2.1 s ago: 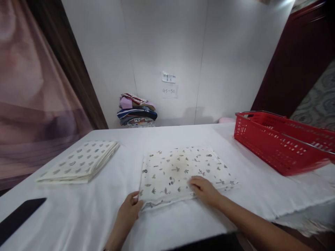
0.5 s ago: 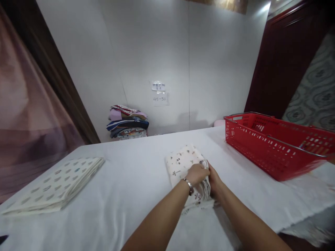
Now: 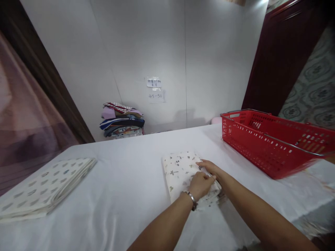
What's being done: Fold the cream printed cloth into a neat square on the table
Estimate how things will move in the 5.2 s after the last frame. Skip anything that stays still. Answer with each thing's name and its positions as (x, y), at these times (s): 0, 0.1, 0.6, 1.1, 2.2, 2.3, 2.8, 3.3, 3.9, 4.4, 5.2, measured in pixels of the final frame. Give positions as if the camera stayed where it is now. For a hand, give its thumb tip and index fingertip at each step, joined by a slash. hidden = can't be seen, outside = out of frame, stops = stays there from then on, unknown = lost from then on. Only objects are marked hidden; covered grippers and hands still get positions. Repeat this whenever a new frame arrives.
left hand: (214, 177)/(211, 185) (213, 179)/(210, 181) (177, 173)/(170, 166) (176, 171)/(171, 166) (176, 171)/(174, 166) (176, 170)/(173, 165) (177, 170)/(173, 164) (186, 177)/(181, 168) (214, 199)/(212, 191) (217, 191)/(216, 191) (224, 196)/(223, 195)
right hand: (196, 163)/(195, 163) (197, 166)/(194, 163) (192, 161)/(194, 160) (192, 158)/(195, 158) (191, 151)/(195, 155) (191, 151)/(195, 154) (194, 150)/(196, 151) (199, 166)/(205, 158) (217, 184)/(214, 178) (223, 188)/(217, 178) (228, 194)/(221, 186)

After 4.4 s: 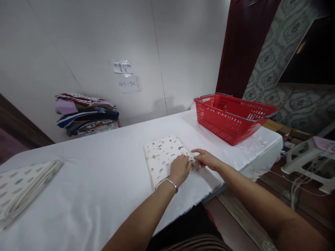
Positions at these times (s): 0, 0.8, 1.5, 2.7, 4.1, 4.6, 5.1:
left hand: (190, 163)/(190, 163) (196, 165)/(195, 165) (181, 178)/(186, 170) (162, 179)/(165, 179) (161, 174)/(163, 168) (176, 173)/(174, 163) unknown
right hand: (195, 159)/(191, 154) (199, 164)/(195, 160) (190, 163)/(186, 162) (188, 171)/(185, 164) (192, 172)/(184, 164) (170, 152)/(169, 146) (166, 145)/(167, 142)

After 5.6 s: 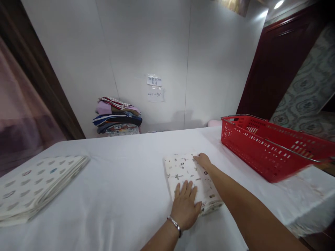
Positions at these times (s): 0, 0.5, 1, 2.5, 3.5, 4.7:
cream cloth with small mixed prints: (191, 181) (191, 181) (191, 181) (191, 181) (193, 181) (173, 183)
right hand: (194, 157)/(197, 158) (196, 154)/(198, 158) (196, 157)/(200, 157) (172, 169)/(171, 160) (191, 163)/(191, 156) (198, 186)/(199, 172)

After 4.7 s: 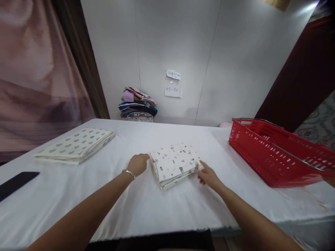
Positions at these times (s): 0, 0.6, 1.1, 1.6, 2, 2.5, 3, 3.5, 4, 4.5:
cream cloth with small mixed prints: (176, 164) (177, 163) (172, 163) (168, 162) (169, 162) (169, 162) (169, 162) (171, 165) stops
left hand: (145, 162)/(150, 160) (163, 172)/(154, 164) (154, 162)/(153, 157) (190, 182)/(191, 178) (188, 179)/(190, 178) (187, 178)/(187, 178) (184, 177)/(186, 177) (156, 168)/(161, 166) (141, 169)/(147, 166) (140, 172)/(146, 169)
right hand: (197, 171)/(200, 161) (197, 160)/(200, 157) (200, 175)/(199, 172) (198, 184)/(196, 178) (195, 182)/(190, 178) (191, 181)/(191, 176) (192, 180)/(189, 177) (193, 182)/(189, 178) stops

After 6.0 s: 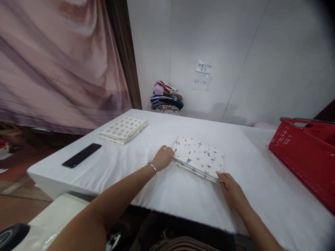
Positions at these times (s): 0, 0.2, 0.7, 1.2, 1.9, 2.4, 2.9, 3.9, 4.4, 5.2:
left hand: (171, 155)/(173, 157) (170, 155)/(174, 156) (168, 158)/(172, 159) (168, 160)/(172, 160) (170, 164)/(175, 162) (179, 167)/(179, 166) (180, 159)/(177, 165) (181, 139)/(179, 141) (179, 140)/(177, 143) (181, 145)/(178, 151)
right hand: (222, 182)/(216, 175) (223, 182)/(217, 175) (223, 182)/(217, 176) (221, 184)/(216, 177) (227, 180)/(219, 169) (223, 168)/(218, 160) (208, 161)/(209, 154) (206, 153)/(209, 147) stops

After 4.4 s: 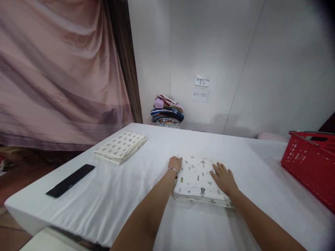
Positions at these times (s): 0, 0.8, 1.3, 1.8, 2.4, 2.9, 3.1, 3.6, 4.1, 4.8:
cream cloth with small mixed prints: (203, 179) (203, 180) (203, 180) (203, 180) (203, 181) (203, 182) (204, 179) (207, 182) (206, 181) (208, 184)
left hand: (181, 158)/(179, 161) (183, 165)/(180, 172) (181, 170)/(179, 176) (179, 166)/(181, 170) (181, 158)/(182, 162) (181, 158)/(181, 164) (179, 157)/(180, 166) (180, 168)/(180, 173) (181, 182)/(181, 185) (178, 195)/(175, 188)
right hand: (212, 173)/(213, 166) (213, 173)/(214, 166) (212, 172)/(213, 166) (207, 178)/(208, 169) (201, 167)/(202, 160) (201, 168)/(202, 162) (196, 177)/(196, 168) (191, 187)/(190, 178) (191, 199)/(188, 188) (182, 192)/(180, 191)

